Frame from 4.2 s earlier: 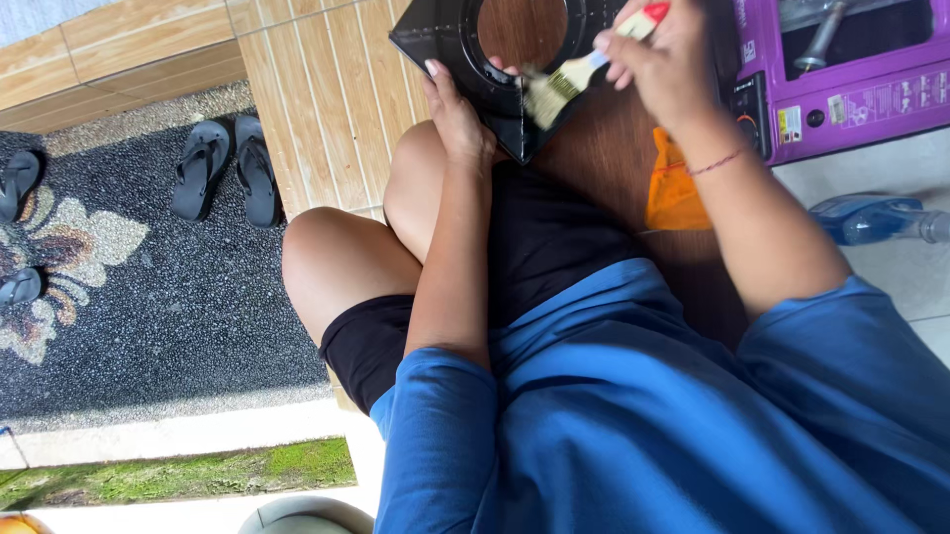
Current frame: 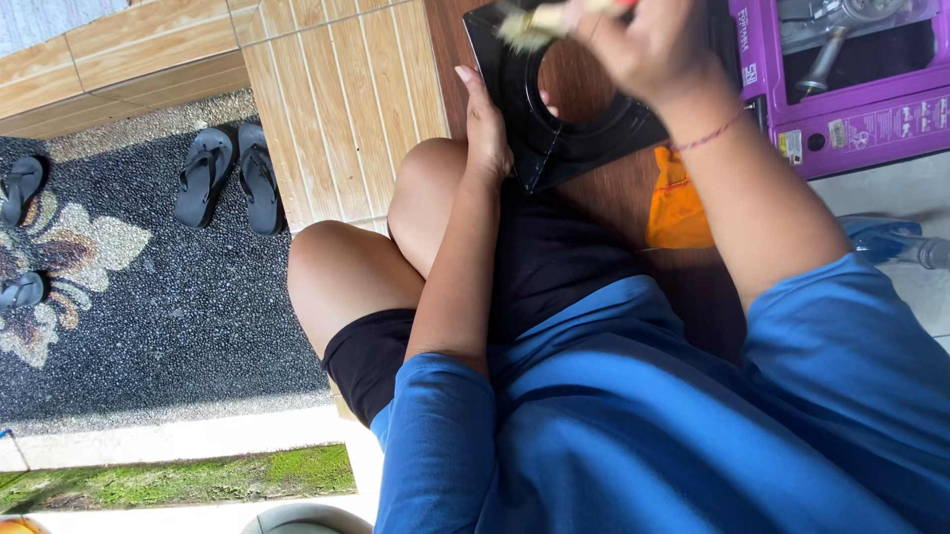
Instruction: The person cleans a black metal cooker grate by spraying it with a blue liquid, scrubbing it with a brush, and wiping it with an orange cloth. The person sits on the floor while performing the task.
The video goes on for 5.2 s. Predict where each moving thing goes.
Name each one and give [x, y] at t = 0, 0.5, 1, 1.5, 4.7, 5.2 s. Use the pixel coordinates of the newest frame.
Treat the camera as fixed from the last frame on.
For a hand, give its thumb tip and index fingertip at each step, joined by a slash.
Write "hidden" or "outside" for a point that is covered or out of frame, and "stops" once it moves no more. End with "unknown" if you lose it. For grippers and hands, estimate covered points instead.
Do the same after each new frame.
black square metal cooker grate: [577, 80] [571, 73] [573, 73] [567, 70] [557, 71] [566, 75]
paintbrush with red-tipped handle: hidden [538, 65] [546, 90] [540, 89] hidden hidden
left hand: [459, 70]/[523, 68] [446, 77]/[496, 50] [442, 75]/[487, 45] [463, 64]/[477, 53] [467, 64]/[484, 60] [473, 62]/[497, 61]

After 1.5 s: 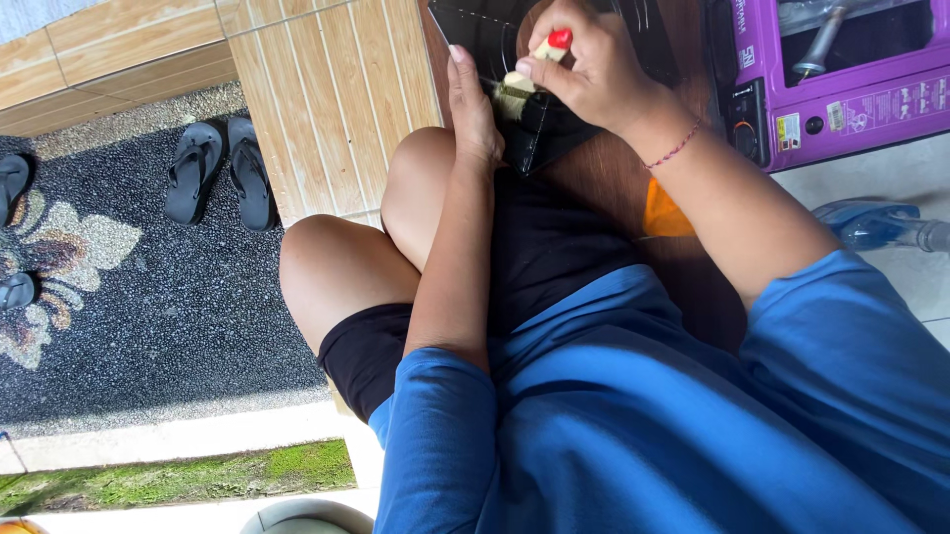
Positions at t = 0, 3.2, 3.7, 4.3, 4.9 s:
black square metal cooker grate: [558, 56] [548, 57] [557, 61] [533, 42] [552, 59]
paintbrush with red-tipped handle: [531, 74] hidden hidden [693, 144] [647, 235]
orange cloth: [665, 212] [665, 212] [665, 212] [665, 212] [680, 189]
left hand: [451, 52]/[465, 40] [455, 52]/[473, 47] [462, 50]/[486, 48] [435, 52]/[463, 42] [443, 52]/[489, 59]

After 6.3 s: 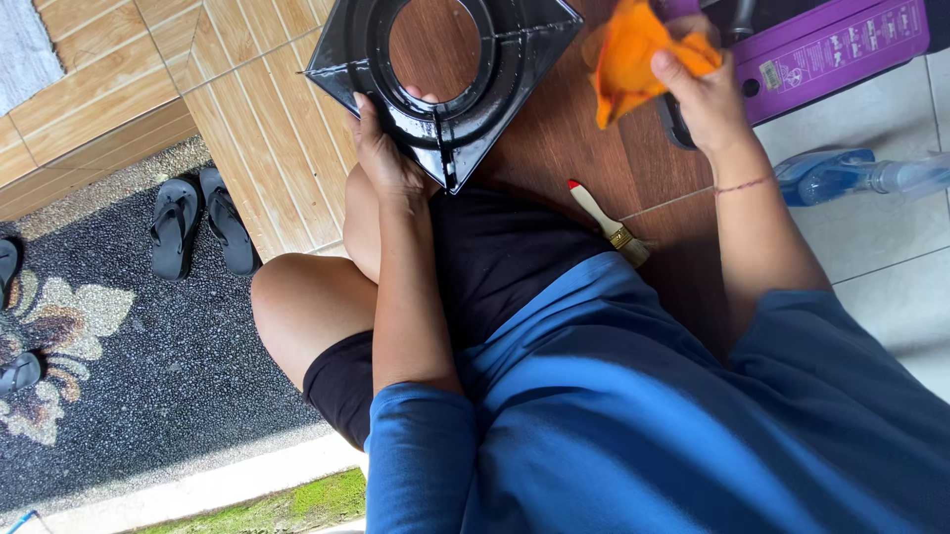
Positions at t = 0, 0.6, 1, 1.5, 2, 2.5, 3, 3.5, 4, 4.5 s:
black square metal cooker grate: [436, 50] [423, 47] [423, 49] [421, 53] [391, 49] [399, 52] [413, 51] [414, 58] [437, 62] [471, 107]
orange cloth: [641, 62] [672, 11] [671, 37] [630, 59] [608, 71] [565, 101] [559, 110] [560, 106] [569, 114] [529, 41]
left hand: [358, 94]/[370, 83] [350, 99]/[359, 86] [349, 97]/[359, 86] [350, 104]/[357, 92] [333, 117]/[345, 100] [336, 115]/[345, 98] [343, 106]/[354, 92] [347, 110]/[351, 98] [359, 99]/[373, 89] [404, 127]/[405, 117]
right hand: [658, 52]/[660, 36] outside outside unknown

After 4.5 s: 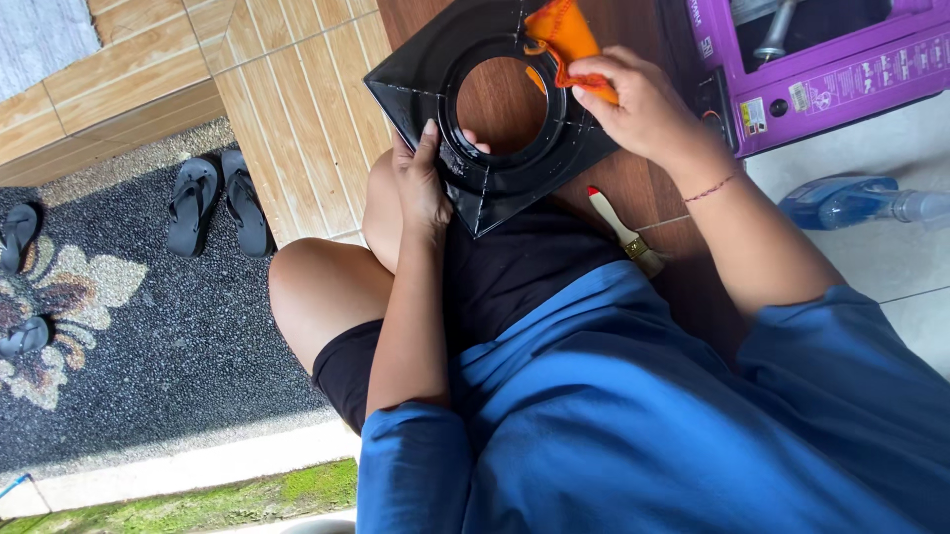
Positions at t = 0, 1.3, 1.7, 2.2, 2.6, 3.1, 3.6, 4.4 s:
black square metal cooker grate: [500, 107] [493, 95] [495, 95] [517, 106] [506, 97] [510, 101] [520, 110] [508, 106]
orange cloth: [568, 44] [594, 73] [636, 46] [596, 53] [591, 60] [599, 67] [594, 37] [575, 47]
left hand: [432, 123]/[434, 114] [437, 129]/[428, 111] [437, 129]/[423, 109] [453, 129]/[448, 114] stops
right hand: [586, 91]/[581, 71] [597, 73]/[611, 84] [644, 39]/[656, 58] [578, 52]/[619, 37] [571, 60]/[601, 48] [577, 67]/[606, 52] [572, 42]/outside [578, 55]/[581, 32]

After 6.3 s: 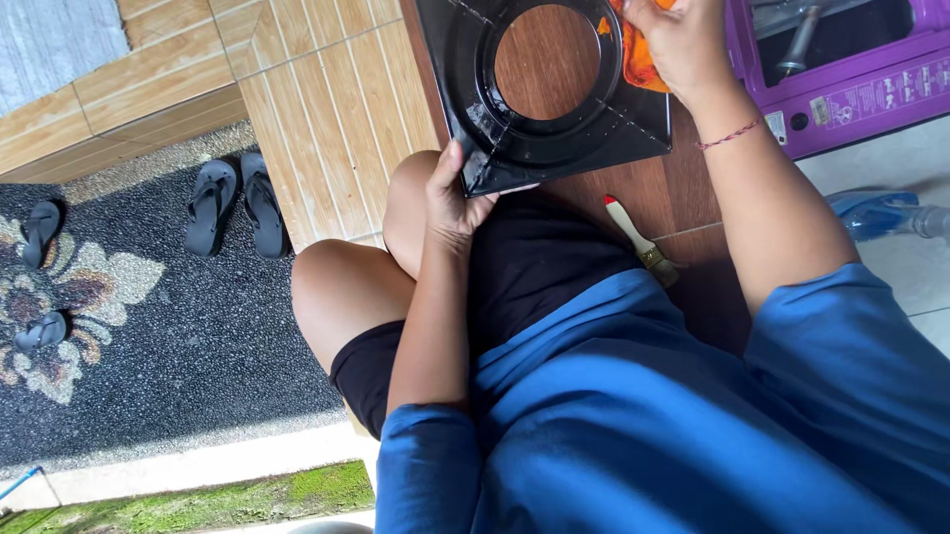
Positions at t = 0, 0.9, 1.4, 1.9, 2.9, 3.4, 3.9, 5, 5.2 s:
black square metal cooker grate: [546, 64] [529, 79] [511, 78] [510, 73] [490, 63] [490, 67] [479, 65] [563, 53] [573, 58]
orange cloth: hidden [626, 68] [602, 79] [620, 62] [540, 132] [578, 94] [537, 135] [626, 114] [562, 156]
left hand: [459, 139]/[485, 116] [475, 132]/[479, 118] [466, 129]/[472, 121] [462, 125]/[468, 114] [458, 122]/[462, 110] [455, 123]/[458, 111] [450, 121]/[447, 104] [504, 97]/[518, 93] [507, 93]/[523, 90]

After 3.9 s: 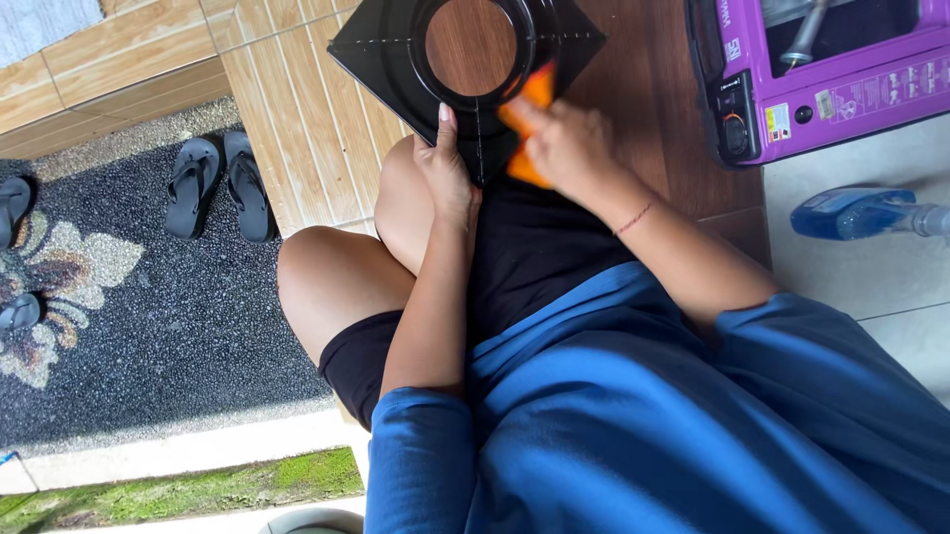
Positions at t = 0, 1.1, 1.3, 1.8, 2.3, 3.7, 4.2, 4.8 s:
black square metal cooker grate: [471, 47] [557, 37] [568, 43] [565, 47] [554, 42] [544, 37] stops
orange cloth: [530, 122] [621, 102] [555, 144] [574, 139] [606, 113] [724, 83] [678, 94] [619, 87]
left hand: [441, 106]/[438, 88] [497, 82]/[510, 78] [499, 78]/[515, 75] [496, 83]/[513, 82] [493, 79]/[510, 78] [483, 73]/[497, 74] stops
right hand: [535, 132]/[513, 97] [598, 134]/[591, 90] [570, 164]/[558, 120] [585, 163]/[575, 115] [599, 149]/[583, 100] [738, 89]/[755, 11] [720, 103]/[728, 46] [591, 136]/[595, 91]

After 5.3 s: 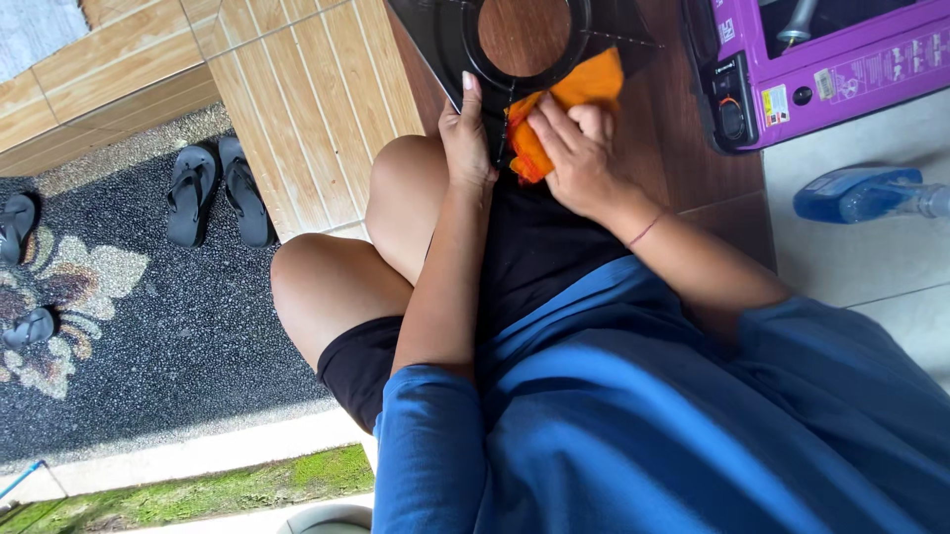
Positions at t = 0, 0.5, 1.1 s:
right hand: [568, 146]/[550, 106] [565, 142]/[549, 105] [543, 133]/[539, 100]

